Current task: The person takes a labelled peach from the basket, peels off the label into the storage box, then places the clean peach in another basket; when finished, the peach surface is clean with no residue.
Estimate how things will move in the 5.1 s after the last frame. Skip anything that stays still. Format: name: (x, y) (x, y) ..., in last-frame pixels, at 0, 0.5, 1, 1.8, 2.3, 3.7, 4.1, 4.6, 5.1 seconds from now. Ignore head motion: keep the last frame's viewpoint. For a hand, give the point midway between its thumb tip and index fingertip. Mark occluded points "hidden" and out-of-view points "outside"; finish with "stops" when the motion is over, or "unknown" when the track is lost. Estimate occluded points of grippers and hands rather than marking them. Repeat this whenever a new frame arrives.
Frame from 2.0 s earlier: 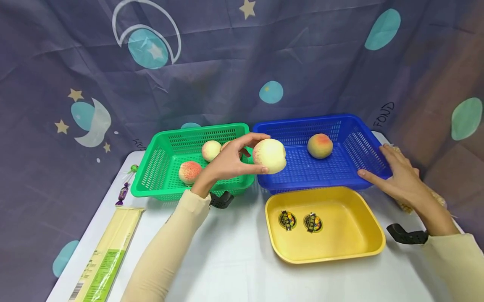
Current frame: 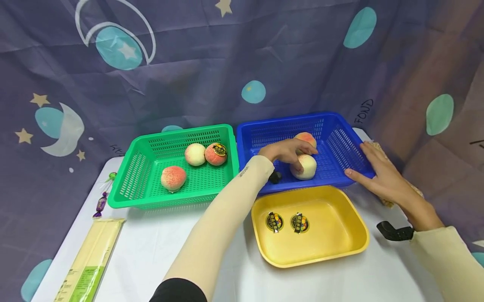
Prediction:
left hand: (317, 163) (316, 154) (285, 146) (167, 164) (132, 178) (133, 182) stops
right hand: (363, 157) (363, 157) (363, 157) (363, 158) (363, 157) (237, 154) (208, 157) (188, 157) (173, 166)

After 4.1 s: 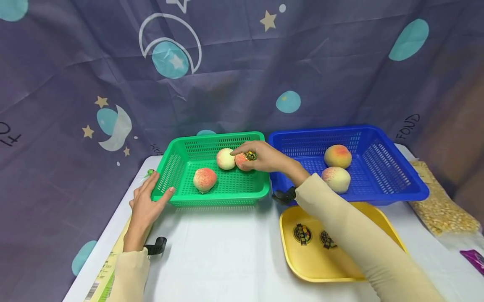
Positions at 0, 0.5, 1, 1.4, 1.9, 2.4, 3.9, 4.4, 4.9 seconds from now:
red-speckled cream peach: (205, 180) (205, 180) (205, 180) (205, 179) (212, 178) (215, 175) (228, 178) (229, 171) (242, 185)
right hand: (241, 161) (221, 160) (207, 168) (205, 178) (220, 173) (213, 170) (231, 179) (233, 173) (246, 185)

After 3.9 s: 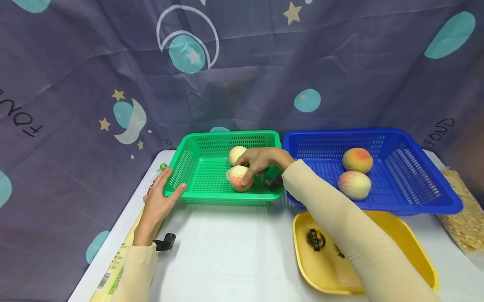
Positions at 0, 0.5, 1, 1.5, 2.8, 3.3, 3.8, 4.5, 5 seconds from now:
red-speckled cream peach: (240, 178) (243, 171) (255, 186) (261, 219) (267, 239) stops
left hand: (183, 176) (183, 176) (183, 176) (183, 176) (210, 182) (249, 222) (268, 241) (274, 243) (275, 242)
right hand: (243, 178) (246, 173) (260, 186) (265, 221) (275, 240) (278, 241) (281, 241) (271, 230) (275, 231)

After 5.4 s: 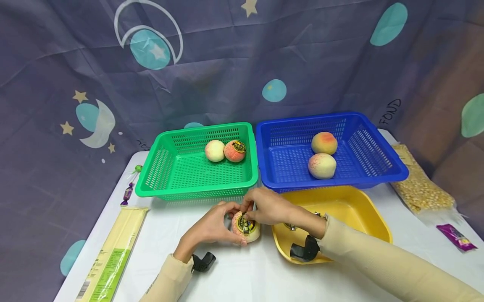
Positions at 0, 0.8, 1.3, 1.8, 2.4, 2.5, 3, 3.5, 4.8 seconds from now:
red-speckled cream peach: (246, 226) (244, 224) (244, 223) (245, 222) (245, 222) (244, 222) (244, 222) (241, 223) (294, 131)
round black and yellow label: (246, 223) (243, 219) (269, 219) (303, 239) (308, 241) (310, 242) stops
left hand: (253, 228) (251, 226) (251, 224) (251, 224) (251, 224) (251, 224) (251, 224) (247, 225) (302, 130)
right hand: (251, 218) (249, 211) (277, 214) (306, 233) (307, 245) (307, 244) (312, 223) (361, 156) (387, 158)

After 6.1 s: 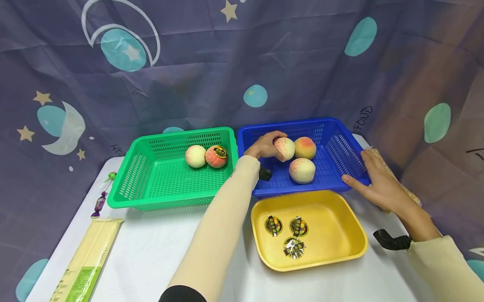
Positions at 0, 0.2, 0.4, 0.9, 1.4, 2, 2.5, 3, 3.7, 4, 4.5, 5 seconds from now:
left hand: (292, 148) (292, 147) (291, 147) (289, 147) (290, 144) (255, 145) (184, 157) (135, 176) (134, 181) stops

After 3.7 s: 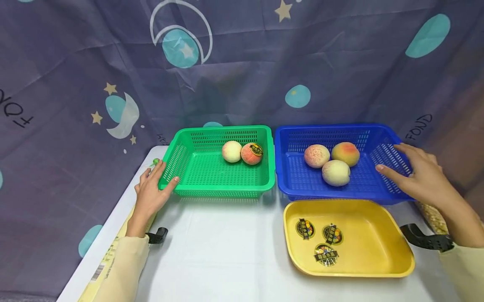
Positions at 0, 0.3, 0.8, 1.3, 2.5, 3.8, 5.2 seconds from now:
cream and pink labelled peach: (232, 152) (232, 152) (232, 152) (232, 152) (232, 152) (229, 165) (229, 169)
right hand: (395, 155) (348, 150) (289, 148) (256, 151) (235, 139) (234, 154) (233, 166)

